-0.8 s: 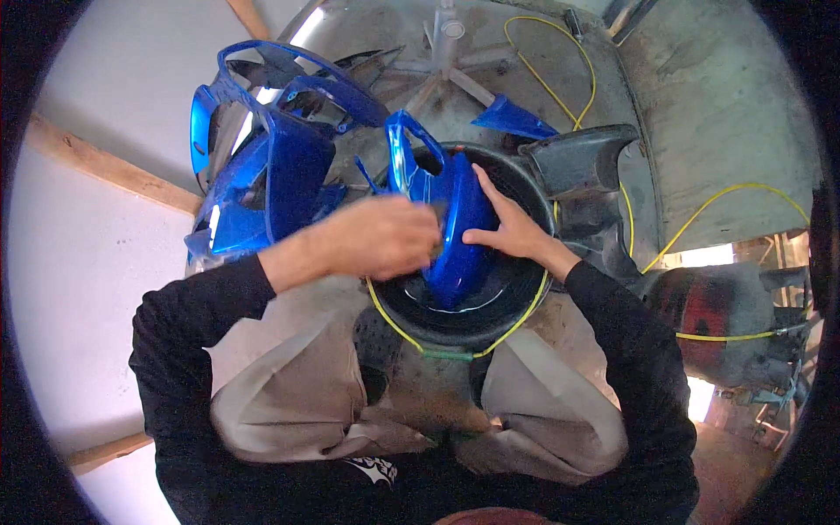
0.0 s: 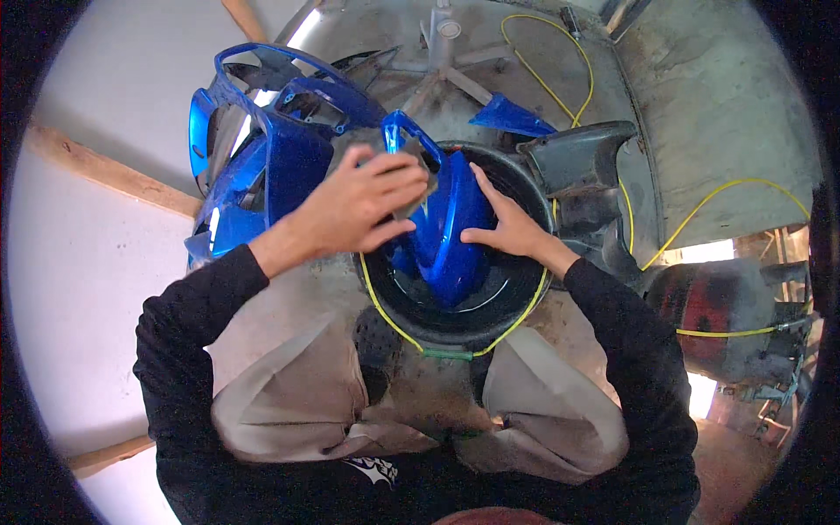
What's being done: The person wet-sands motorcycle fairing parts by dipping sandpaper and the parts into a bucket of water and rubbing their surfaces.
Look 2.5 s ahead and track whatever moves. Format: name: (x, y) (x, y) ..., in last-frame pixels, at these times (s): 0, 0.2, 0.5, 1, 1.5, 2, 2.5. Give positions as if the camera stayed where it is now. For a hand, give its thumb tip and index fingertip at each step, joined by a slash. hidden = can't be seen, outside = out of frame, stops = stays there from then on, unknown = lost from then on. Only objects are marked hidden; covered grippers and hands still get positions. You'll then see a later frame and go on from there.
gray sandpaper piece: (391, 168) (427, 213) (428, 212) (382, 160) (428, 217) (417, 195) (430, 204)
left hand: (406, 223)/(427, 187) (414, 249)/(437, 223) (417, 246)/(435, 227) (410, 204)/(416, 185) (416, 250)/(432, 234) (410, 234)/(426, 216) (417, 235)/(437, 217)

